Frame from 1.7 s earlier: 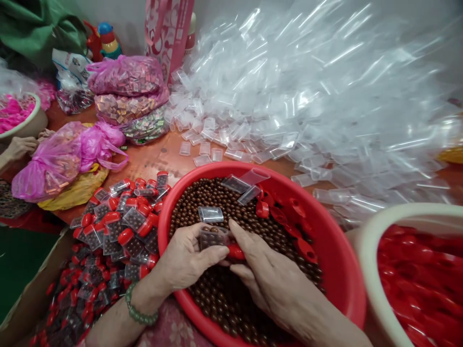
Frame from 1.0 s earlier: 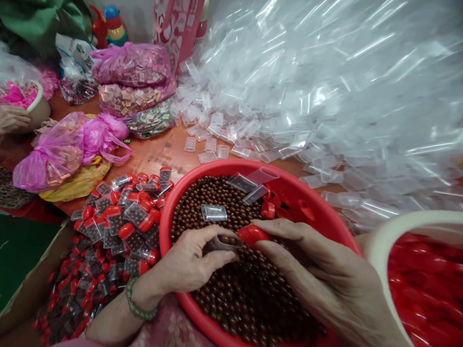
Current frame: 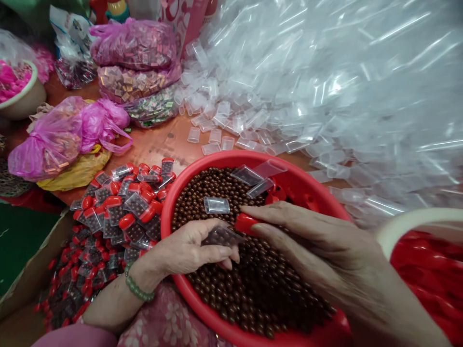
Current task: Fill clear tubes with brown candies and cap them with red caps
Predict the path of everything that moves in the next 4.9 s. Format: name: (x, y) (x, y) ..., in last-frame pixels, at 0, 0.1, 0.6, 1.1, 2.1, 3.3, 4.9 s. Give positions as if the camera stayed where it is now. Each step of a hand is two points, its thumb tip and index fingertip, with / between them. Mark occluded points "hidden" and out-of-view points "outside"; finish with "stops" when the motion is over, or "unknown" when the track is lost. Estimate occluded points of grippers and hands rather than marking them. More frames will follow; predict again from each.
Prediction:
clear plastic tube: (223, 237) (221, 234) (221, 232) (229, 242) (224, 237) (208, 250) (148, 222)
red cap: (246, 224) (236, 224) (238, 224) (263, 239) (232, 222) (212, 236) (144, 236)
left hand: (250, 255)/(237, 252) (248, 253)/(236, 250) (245, 251)/(235, 244) (238, 256)/(247, 253) (229, 247)/(231, 248) (210, 209)/(227, 237) (196, 224)/(204, 203)
right hand: (252, 226)/(237, 216) (247, 226)/(231, 217) (250, 227)/(232, 218) (270, 228)/(248, 237) (236, 227)/(227, 216) (206, 249)/(208, 219) (218, 231)/(196, 221)

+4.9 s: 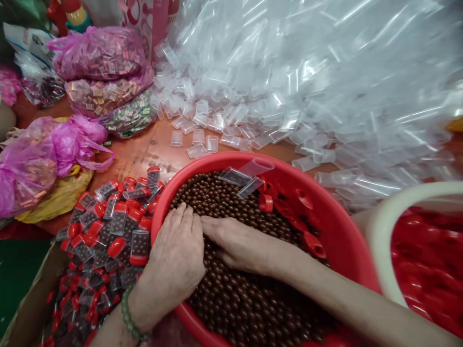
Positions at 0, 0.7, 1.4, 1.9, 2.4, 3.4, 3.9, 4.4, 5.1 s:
clear plastic tube: hidden (218, 252) (227, 250) (225, 260) (202, 243) (208, 247) (199, 239) (196, 237) (202, 249)
red cap: (265, 202) (265, 202) (265, 194) (265, 207) (232, 244) (233, 253) (223, 241) (227, 242) (218, 221)
left hand: (190, 241)/(196, 215) (221, 266)/(221, 215) (243, 263)/(249, 253) (245, 267)/(248, 254) (230, 254)/(224, 234) (224, 277)/(228, 235) (228, 269)/(226, 228) (167, 200)/(215, 221) (208, 255)/(227, 247)
right hand: (215, 243)/(191, 235) (221, 256)/(208, 250) (261, 203)/(259, 201) (273, 219)/(257, 201) (239, 252)/(219, 244) (232, 252)/(216, 241) (229, 251)/(211, 227) (227, 250)/(212, 232) (221, 226)/(203, 211)

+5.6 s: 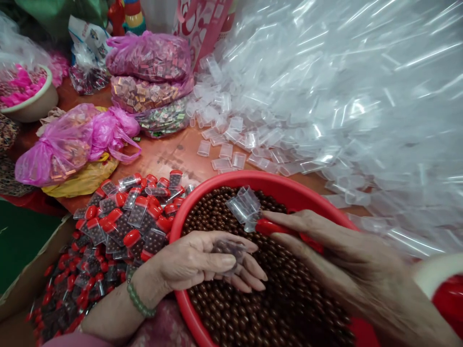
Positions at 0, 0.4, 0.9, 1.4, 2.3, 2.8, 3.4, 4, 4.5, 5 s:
clear plastic tube: (229, 254) (226, 250) (228, 256) (221, 254) (219, 262) (220, 259) (221, 255) (217, 261) (206, 261) (139, 275)
red cap: (271, 227) (237, 238) (236, 246) (233, 243) (227, 252) (224, 248) (221, 242) (223, 241) (206, 245) (152, 278)
left hand: (241, 263)/(260, 250) (255, 270)/(255, 267) (261, 271)/(265, 276) (276, 283)/(271, 261) (258, 298)/(238, 282) (245, 288)/(244, 270) (250, 289)/(245, 278) (220, 217)/(230, 266) unknown
right hand: (275, 238)/(261, 219) (238, 246)/(224, 229) (232, 248)/(224, 234) (233, 248)/(228, 237) (227, 255)/(219, 240) (226, 249)/(220, 243) (206, 294)/(216, 231) (214, 259)/(214, 230) (212, 265)/(206, 237) (248, 222)/(254, 202)

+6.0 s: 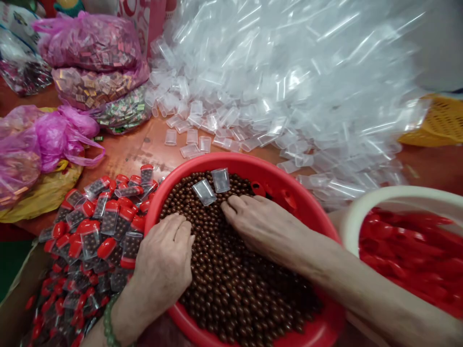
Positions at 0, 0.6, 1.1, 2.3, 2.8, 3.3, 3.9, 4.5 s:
clear plastic tube: hidden (201, 254) (228, 262) (213, 248) (212, 252) (206, 260) stops
red cap: hidden (302, 242) (302, 242) (289, 233) (263, 257) (227, 267) (272, 244) (243, 241)
left hand: (187, 236)/(192, 226) (184, 241)/(192, 215) (227, 267)/(233, 243) (212, 255)/(225, 251) (229, 258)/(229, 254) (234, 267)/(227, 260) (230, 282)/(233, 254) (221, 267)/(228, 244)
right hand: (234, 221)/(222, 221) (202, 260)/(184, 246) (227, 274)/(211, 259) (289, 241)/(291, 243) (282, 279)/(268, 257) (235, 280)/(217, 247) (275, 242)/(261, 226) (247, 246)/(237, 230)

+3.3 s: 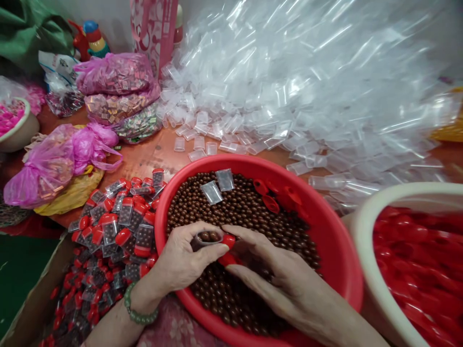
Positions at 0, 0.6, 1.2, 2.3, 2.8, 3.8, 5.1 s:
clear plastic tube: (207, 238) (207, 235) (211, 238) (201, 229) (201, 227) (203, 234) hidden
red cap: (228, 249) (267, 226) (239, 223) (238, 204) (206, 213) (204, 220) hidden
clear plastic tube: (225, 180) (225, 180) (225, 180) (225, 180) (225, 180) (225, 180) (237, 197)
left hand: (232, 246)/(229, 244) (224, 250)/(233, 237) (222, 246)/(229, 230) (208, 251)/(220, 216) (219, 238)/(222, 235) (217, 232)/(222, 235) (187, 222)/(192, 204)
right hand: (235, 261)/(219, 231) (268, 223)/(257, 211) (241, 225)/(234, 214) (234, 211)/(232, 196) (205, 216)/(203, 211) (198, 239)/(194, 211) (242, 199)/(233, 194)

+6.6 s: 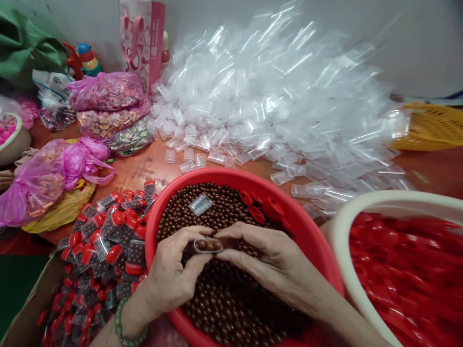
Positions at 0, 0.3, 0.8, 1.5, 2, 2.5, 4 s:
clear plastic tube: (207, 247) (208, 252) (201, 246) (199, 237) (191, 241) (193, 250) (193, 257)
red cap: (252, 206) (252, 206) (252, 206) (249, 200) (235, 253) (222, 261) (200, 230)
left hand: (209, 257)/(216, 246) (207, 258)/(219, 250) (204, 260)/(218, 249) (206, 250)/(211, 243) (211, 249)/(206, 239) (223, 261)/(211, 249) (206, 264)/(217, 257)
right hand: (218, 254)/(211, 248) (221, 256)/(208, 245) (217, 256)/(202, 243) (258, 213)/(255, 217) (246, 247)/(248, 251) (228, 255)/(215, 251) (201, 231)/(195, 225)

